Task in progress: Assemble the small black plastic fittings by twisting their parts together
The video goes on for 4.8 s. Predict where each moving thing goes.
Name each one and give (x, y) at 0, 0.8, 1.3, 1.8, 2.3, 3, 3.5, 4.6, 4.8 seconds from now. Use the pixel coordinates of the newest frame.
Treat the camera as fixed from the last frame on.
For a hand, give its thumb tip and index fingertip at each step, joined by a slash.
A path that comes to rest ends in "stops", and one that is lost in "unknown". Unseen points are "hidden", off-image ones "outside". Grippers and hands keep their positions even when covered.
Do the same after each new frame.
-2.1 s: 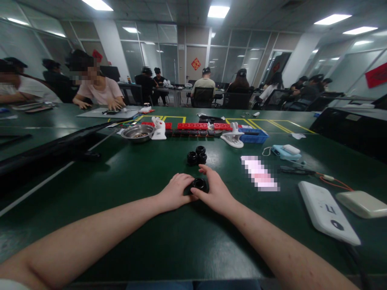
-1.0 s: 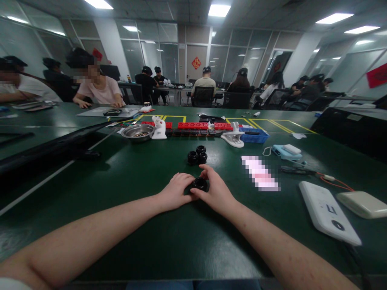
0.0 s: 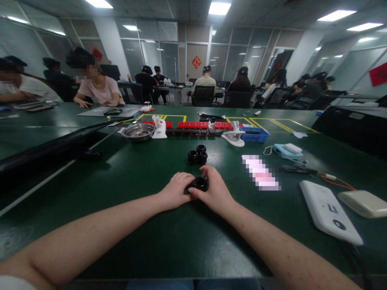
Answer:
right hand: (193, 188)/(199, 170) (198, 191)/(197, 165) (198, 191)/(196, 168) (195, 192)/(196, 169) (195, 190)/(199, 166) (198, 188)/(199, 166) (201, 186)/(198, 166) (203, 189)/(197, 166) (197, 186)/(200, 165)

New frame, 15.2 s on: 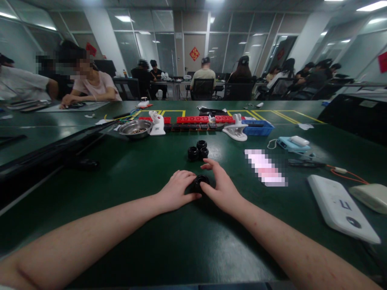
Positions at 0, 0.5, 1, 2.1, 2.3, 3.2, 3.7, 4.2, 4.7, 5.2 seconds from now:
black plastic fitting: (201, 183) (201, 183) (201, 183) (201, 183) (202, 182) (202, 182) (201, 183) (202, 183) (196, 185) (145, 164)
left hand: (200, 196)/(199, 184) (200, 195)/(200, 183) (199, 195)/(199, 184) (199, 195)/(200, 183) (200, 195)/(199, 183) (200, 195)/(200, 183) (199, 195)/(200, 184) (200, 195)/(200, 184) (201, 195)/(198, 180) (151, 170)/(143, 168)
right hand: (203, 183)/(203, 161) (204, 184)/(203, 161) (203, 186)/(202, 163) (197, 187)/(202, 163) (201, 188)/(199, 167) (202, 186)/(201, 168) (198, 186)/(202, 166) (201, 185)/(198, 168) (203, 178)/(204, 159) (207, 175)/(207, 158)

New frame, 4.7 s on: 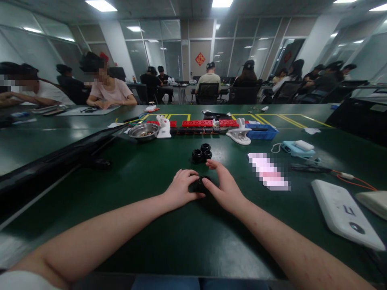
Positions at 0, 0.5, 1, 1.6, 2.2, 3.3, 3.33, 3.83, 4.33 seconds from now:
black plastic fitting: (200, 185) (153, 165) (129, 165) stops
black plastic fitting: (206, 148) (206, 148) (206, 148) (206, 149) (225, 161) (204, 189) stops
left hand: (204, 196)/(201, 181) (158, 171)/(150, 168) (138, 172)/(124, 170) (155, 213)/(159, 190) (157, 212)/(162, 190) (204, 201)/(201, 188) stops
right hand: (206, 179)/(207, 161) (210, 176)/(210, 161) (210, 175)/(210, 163) (205, 142)/(206, 141) (219, 156)/(220, 154) (203, 196)/(204, 170) (203, 195)/(204, 171) (199, 194)/(201, 173) (198, 193)/(202, 172)

